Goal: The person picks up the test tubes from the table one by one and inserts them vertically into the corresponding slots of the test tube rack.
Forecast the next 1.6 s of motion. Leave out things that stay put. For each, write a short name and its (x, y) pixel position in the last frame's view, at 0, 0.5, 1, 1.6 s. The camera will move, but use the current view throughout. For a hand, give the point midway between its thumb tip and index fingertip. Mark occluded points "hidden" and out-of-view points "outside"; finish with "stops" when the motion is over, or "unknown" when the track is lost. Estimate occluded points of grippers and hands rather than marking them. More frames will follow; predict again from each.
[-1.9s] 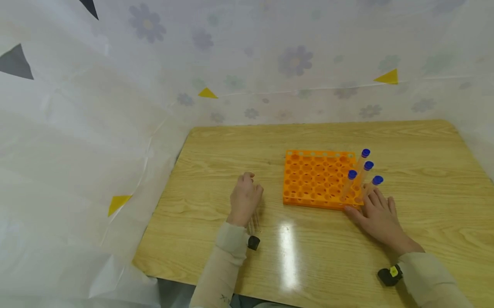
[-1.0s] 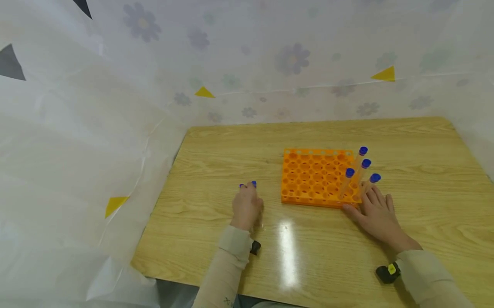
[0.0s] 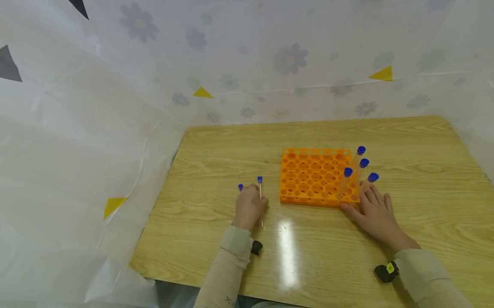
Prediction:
clear test tube with blue cap: (261, 202) (266, 194) (274, 181) (297, 168)
left hand: (264, 197) (269, 187) (280, 175) (306, 166)

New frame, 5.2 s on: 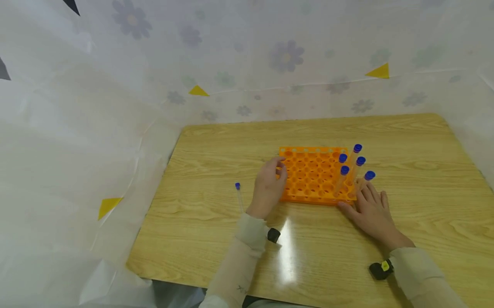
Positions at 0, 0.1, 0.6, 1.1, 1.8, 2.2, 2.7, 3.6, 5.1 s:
clear test tube with blue cap: (242, 207) (242, 207) (243, 208) (244, 208) (249, 205) (255, 200) (260, 192) (285, 174) (329, 158)
left hand: (288, 163) (282, 165) (256, 174) (244, 190) (249, 196) (255, 191) (261, 181) (290, 165) (338, 150)

